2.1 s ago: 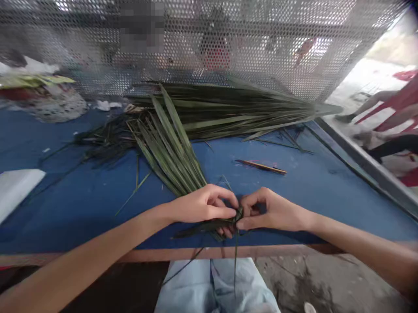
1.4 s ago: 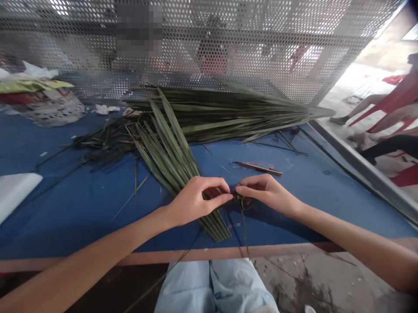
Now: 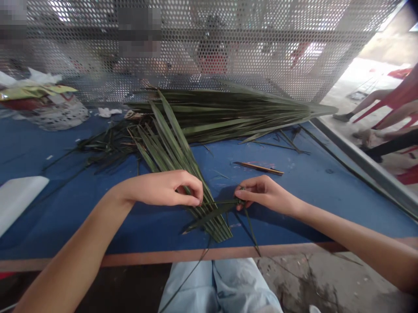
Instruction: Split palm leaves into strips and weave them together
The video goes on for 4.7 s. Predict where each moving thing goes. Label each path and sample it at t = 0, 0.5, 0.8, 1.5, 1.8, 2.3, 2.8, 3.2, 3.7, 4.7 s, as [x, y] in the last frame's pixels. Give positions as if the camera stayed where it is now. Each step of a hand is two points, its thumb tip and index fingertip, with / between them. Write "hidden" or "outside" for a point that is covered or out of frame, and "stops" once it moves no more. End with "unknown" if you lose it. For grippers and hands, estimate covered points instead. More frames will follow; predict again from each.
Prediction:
small woven palm leaf piece: [235, 203] [234, 205] [235, 205] [235, 208] [235, 208] [235, 203] [230, 178] [258, 138] [262, 108] [214, 149]
slim orange utility knife: [261, 168] [261, 168] [261, 168] [261, 168] [261, 168] [261, 168] [261, 168] [261, 168] [261, 168] [250, 164]
left hand: [203, 206]/[201, 208] [202, 212]/[198, 215] [230, 204]/[221, 209] [232, 214]/[220, 221] [232, 219]/[219, 223] [231, 198]/[223, 208] [231, 185]/[231, 192] [235, 178]/[235, 173] [306, 122]/[290, 103] [208, 151]/[213, 152]
right hand: [236, 195]/[235, 201] [236, 196]/[236, 203] [236, 197]/[236, 202] [237, 202]/[235, 206] [236, 199]/[237, 203] [237, 194]/[237, 189] [242, 185]/[245, 194] [271, 150]/[264, 156] [282, 156]/[259, 126] [254, 161]/[253, 161]

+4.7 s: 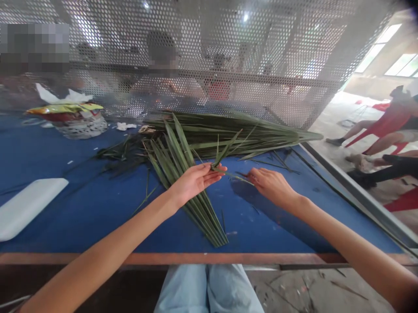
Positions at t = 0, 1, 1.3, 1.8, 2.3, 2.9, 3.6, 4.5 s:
small woven palm leaf piece: [217, 163] [225, 180] [225, 182] stops
slim orange utility knife: [248, 179] [248, 189] [248, 191] [247, 185] [246, 200] stops
left hand: [212, 165]/[216, 166] [221, 178]/[223, 182] [221, 179]/[222, 184] [222, 180]/[225, 184] [223, 180]/[224, 185] [223, 179]/[224, 185] [225, 185]/[228, 184] [227, 185]/[227, 185]
right hand: [251, 177]/[250, 177] [250, 193]/[249, 195] [248, 195]/[251, 200] [253, 187]/[247, 186] [244, 202]/[250, 210] [245, 202]/[249, 210] [246, 203]/[246, 206] [247, 202]/[247, 206]

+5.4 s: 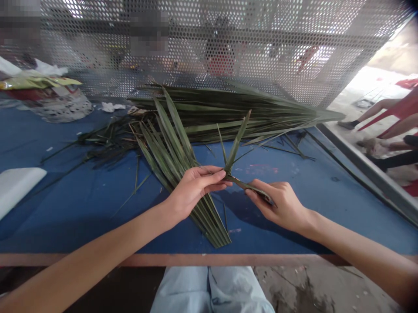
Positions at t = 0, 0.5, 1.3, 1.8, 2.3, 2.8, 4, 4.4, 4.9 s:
small woven palm leaf piece: [229, 170] [227, 168] [227, 169] [227, 169] [218, 157] [232, 174] [237, 184] stops
left hand: [227, 173]/[227, 173] [225, 173]/[226, 173] [224, 174]/[224, 173] [225, 173]/[224, 173] [217, 162]/[218, 163] [229, 176]/[230, 181] [235, 184]/[234, 190] [236, 184]/[235, 189] [238, 187]/[238, 184]
right hand: [250, 193]/[250, 196] [248, 192]/[243, 192] [248, 192]/[248, 195] [247, 192]/[249, 196] [246, 186]/[252, 190] [258, 197]/[245, 192] [242, 200]/[244, 217] [243, 200]/[244, 217] [241, 196]/[242, 212]

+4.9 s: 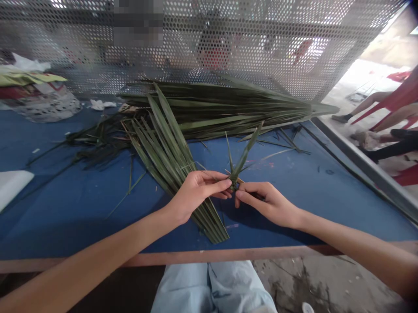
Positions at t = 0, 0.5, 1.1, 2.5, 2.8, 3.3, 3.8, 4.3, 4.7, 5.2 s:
left hand: [234, 183]/[235, 180] [235, 183]/[233, 181] [235, 183]/[231, 179] [236, 193]/[238, 190] [235, 188]/[239, 183] [237, 185]/[238, 180] [238, 188]/[239, 181] [235, 186]/[236, 179] [231, 181]/[232, 175] [231, 180]/[232, 175]
right hand: [237, 193]/[239, 208] [239, 192]/[239, 206] [241, 195]/[241, 183] [246, 182]/[241, 180] [246, 183]/[240, 174] [240, 186]/[236, 185] [240, 179]/[242, 180] [252, 166]/[253, 170] [255, 163]/[255, 167] [256, 160]/[254, 165]

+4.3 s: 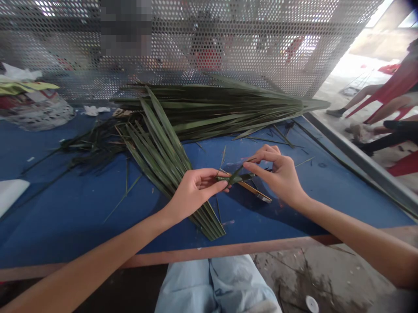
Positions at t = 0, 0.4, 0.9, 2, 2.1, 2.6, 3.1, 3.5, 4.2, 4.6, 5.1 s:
small woven palm leaf piece: [233, 177] [230, 173] [230, 174] [228, 173] [230, 172] [227, 170] [228, 171] [226, 171] [205, 149] [199, 131] [203, 141]
left hand: [230, 184]/[231, 178] [226, 179]/[227, 174] [226, 179]/[228, 174] [222, 170]/[226, 169] [225, 176]/[224, 170] [224, 174]/[222, 175] [223, 176]/[222, 176] [221, 174]/[220, 175] [202, 149]/[202, 150] [192, 124]/[191, 129] [196, 143]/[195, 141]
right hand: [246, 163]/[248, 167] [249, 160]/[249, 165] [250, 157]/[249, 163] [249, 159]/[248, 161] [248, 160]/[246, 163] [247, 162]/[245, 162] [249, 160]/[249, 163] [258, 150]/[255, 154] [249, 162]/[249, 153] [203, 153]/[200, 143] [222, 138]/[220, 139]

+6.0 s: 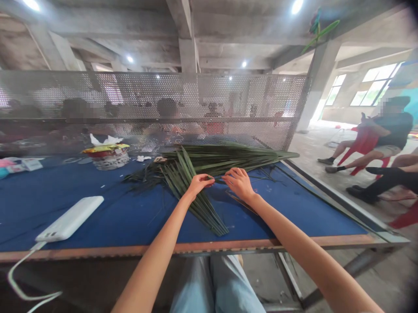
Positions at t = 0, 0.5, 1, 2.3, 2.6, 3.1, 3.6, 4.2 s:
left hand: [216, 180]/[215, 179] [218, 187]/[214, 185] [225, 183]/[219, 184] [220, 184]/[223, 184] stops
right hand: [225, 178]/[222, 178] [223, 187]/[223, 186] [225, 185]/[224, 185] [225, 183]/[222, 182] stops

